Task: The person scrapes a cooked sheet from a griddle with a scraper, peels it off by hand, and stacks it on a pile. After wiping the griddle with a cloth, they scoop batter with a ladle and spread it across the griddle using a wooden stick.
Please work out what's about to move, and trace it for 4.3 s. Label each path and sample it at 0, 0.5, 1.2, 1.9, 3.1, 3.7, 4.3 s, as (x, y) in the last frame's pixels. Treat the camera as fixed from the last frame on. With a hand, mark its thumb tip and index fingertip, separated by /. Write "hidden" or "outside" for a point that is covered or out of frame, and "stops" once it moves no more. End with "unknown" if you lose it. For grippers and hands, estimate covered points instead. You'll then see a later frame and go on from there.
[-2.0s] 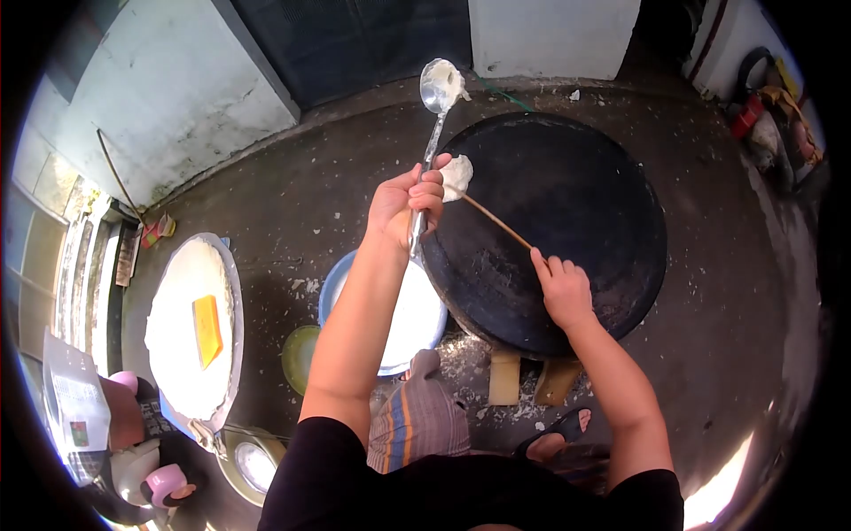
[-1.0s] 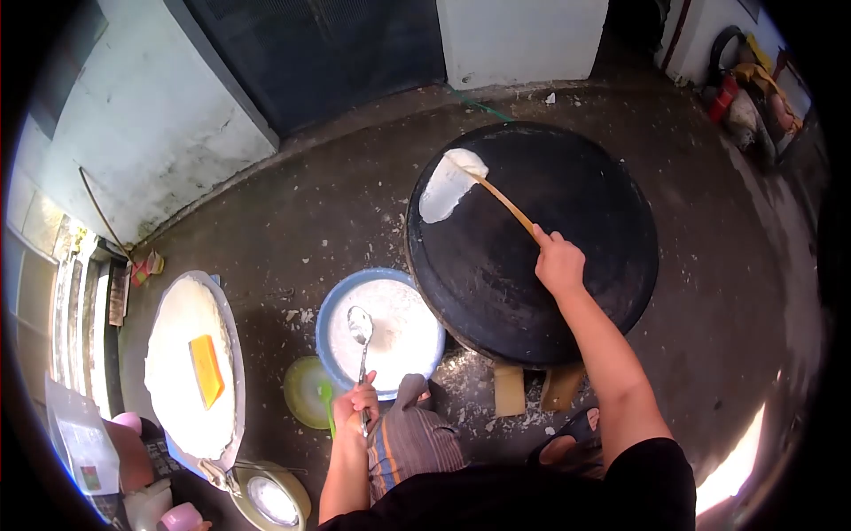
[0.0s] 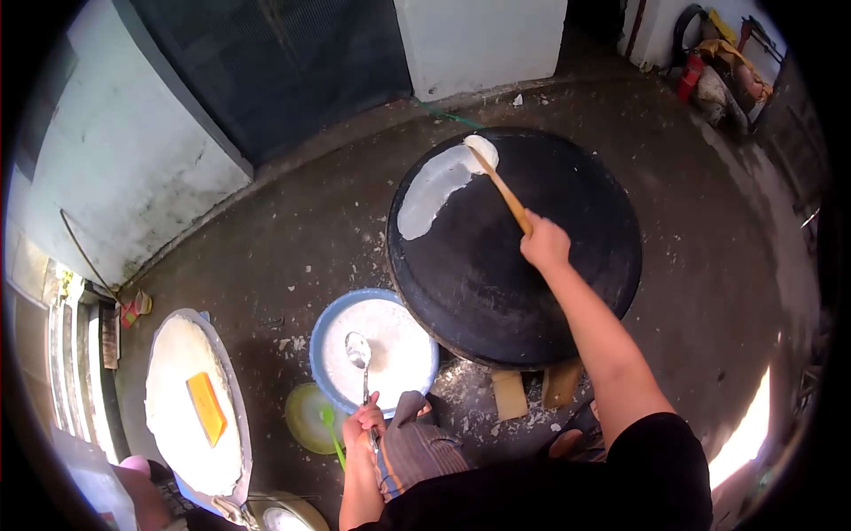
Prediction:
metal ladle: (366, 381) (366, 381) (366, 379) (365, 380) (354, 368) stops
wooden spreading stick: (507, 194) (492, 196) (536, 185) (553, 186) (590, 210) (568, 218) (534, 226)
right hand: (529, 238)/(524, 216) (528, 241)/(526, 214) (543, 235)/(545, 207) (559, 233)/(564, 208) (605, 235)/(599, 226) (584, 245)/(580, 238) (549, 254)/(546, 244)

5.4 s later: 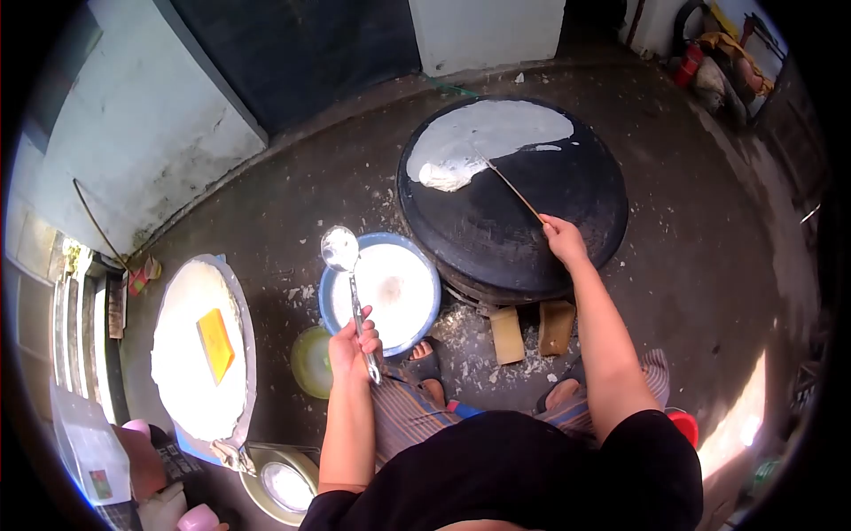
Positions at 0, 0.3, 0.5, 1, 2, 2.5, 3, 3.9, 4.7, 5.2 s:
metal ladle: (354, 295) (353, 296) (354, 298) (345, 302) (338, 310) (341, 311) (346, 309) (366, 304) (383, 288) (386, 285)
wooden spreading stick: (517, 194) (500, 211) (486, 228) (455, 230) (424, 260) (471, 287) (468, 296) (569, 282) (611, 260) (621, 212)
left hand: (352, 318)/(367, 309) (351, 319)/(366, 311) (351, 321)/(366, 313) (344, 326)/(359, 317) (336, 332)/(352, 322) (339, 332)/(355, 324) (343, 328)/(360, 321) (359, 321)/(377, 315) (378, 306)/(394, 300) (379, 299)/(396, 292)
right hand: (538, 230)/(535, 222) (538, 237)/(535, 226) (522, 254)/(517, 245) (472, 296)/(479, 266) (423, 311)/(433, 274) (459, 333)/(477, 297) (475, 353)/(489, 316) (569, 329)/(579, 298) (630, 304)/(629, 281) (640, 250)/(637, 230)

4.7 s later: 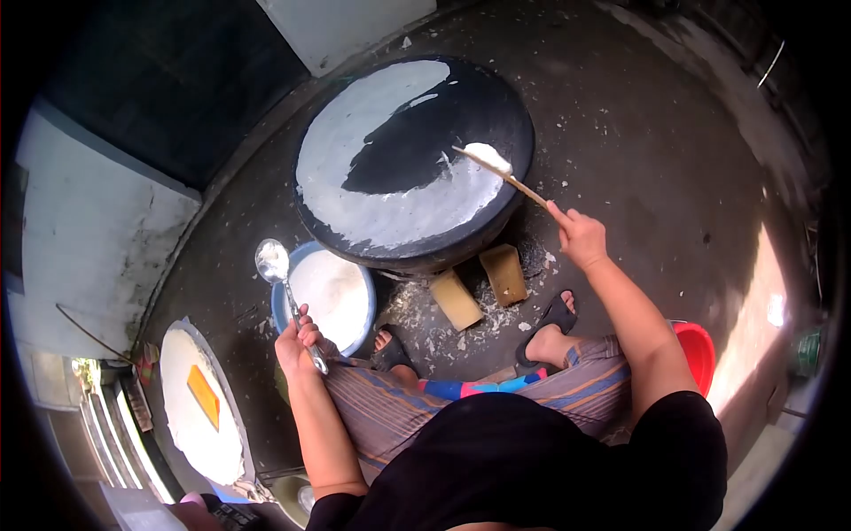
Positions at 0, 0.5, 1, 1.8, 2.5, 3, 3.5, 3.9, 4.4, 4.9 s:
metal ladle: (290, 299) (293, 295) (300, 285) (303, 272) (295, 287) (290, 293) (285, 298) (286, 303) stops
wooden spreading stick: (519, 186) (517, 131) (495, 112) (460, 71) (464, 108) (443, 128) (439, 131) (413, 156) (391, 180) (386, 209)
left hand: (292, 317)/(302, 306) (291, 310)/(304, 298) (297, 302)/(309, 290) (300, 293)/(312, 281) (294, 309)/(307, 297) (290, 314)/(302, 303) (286, 320)/(298, 308) (288, 321)/(300, 311) (286, 325)/(299, 315) (285, 327)/(297, 317)
right hand: (563, 226)/(548, 202) (557, 163)/(542, 143) (535, 134)/(517, 117) (498, 84)/(484, 74) (485, 120)/(479, 116) (473, 146)/(466, 141) (470, 147)/(468, 142) (448, 160)/(442, 154) (443, 213)/(419, 192) (439, 238)/(417, 220)

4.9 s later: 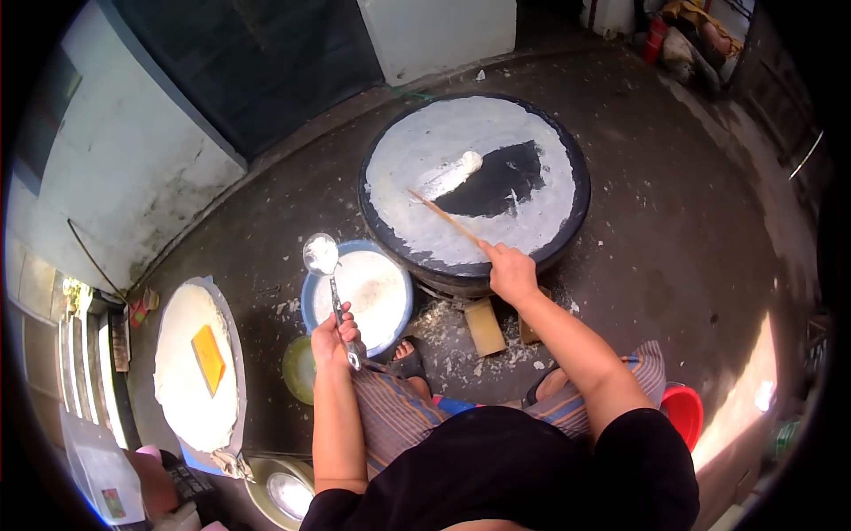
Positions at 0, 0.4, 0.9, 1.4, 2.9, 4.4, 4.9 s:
wooden spreading stick: (459, 228) (501, 201) (552, 184) (553, 191) (454, 249) (561, 238) (591, 230)
right hand: (499, 265)/(484, 245) (531, 242)/(523, 221) (568, 228)/(566, 210) (577, 212)/(570, 206) (494, 291)/(480, 269) (573, 276)/(576, 256) (604, 256)/(597, 248)

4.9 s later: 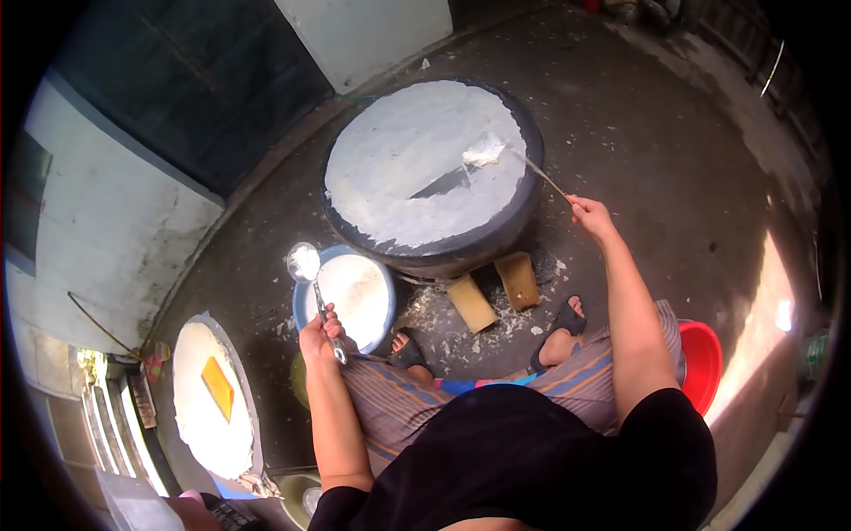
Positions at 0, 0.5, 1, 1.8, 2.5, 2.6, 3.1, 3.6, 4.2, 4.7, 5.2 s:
metal ladle: (319, 299) (322, 294) (329, 290) (393, 251) (359, 231) (335, 236) (314, 325) (331, 323) stops
wooden spreading stick: (549, 182) (507, 207) (478, 238) (453, 249) (480, 233) (423, 272) (449, 282) (507, 242) (517, 237) (507, 262) (469, 240)
left hand: (317, 313)/(330, 305) (317, 313)/(332, 306) (322, 317)/(339, 309) (392, 282)/(404, 285) (343, 272)/(364, 258) (317, 277)/(339, 260) (303, 340)/(315, 338) (325, 370)/(339, 364) (322, 368)/(341, 361) (280, 352)/(277, 342) (307, 259)/(301, 247)
right hand: (568, 205)/(561, 198) (527, 228)/(525, 218) (503, 254)/(498, 245) (475, 268)/(470, 258) (484, 251)/(489, 238) (449, 290)/(448, 276) (479, 309)/(473, 286) (529, 283)/(526, 259) (538, 270)/(532, 252) (521, 285)/(517, 264) (490, 297)/(495, 258)

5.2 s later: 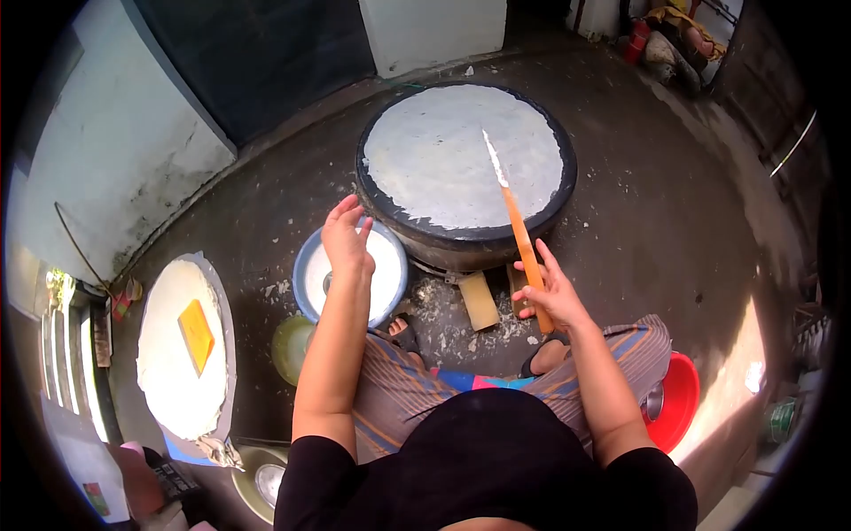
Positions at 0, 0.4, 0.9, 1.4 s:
wooden spreading stick: (519, 228) (478, 193) (456, 155) (455, 157)
left hand: (357, 209)/(352, 196) (383, 203)/(387, 195) (389, 195)/(394, 190) (389, 194)/(396, 189)
right hand: (529, 284)/(536, 251) (497, 226)/(497, 210) (471, 172)/(468, 165) (476, 174)/(471, 164)

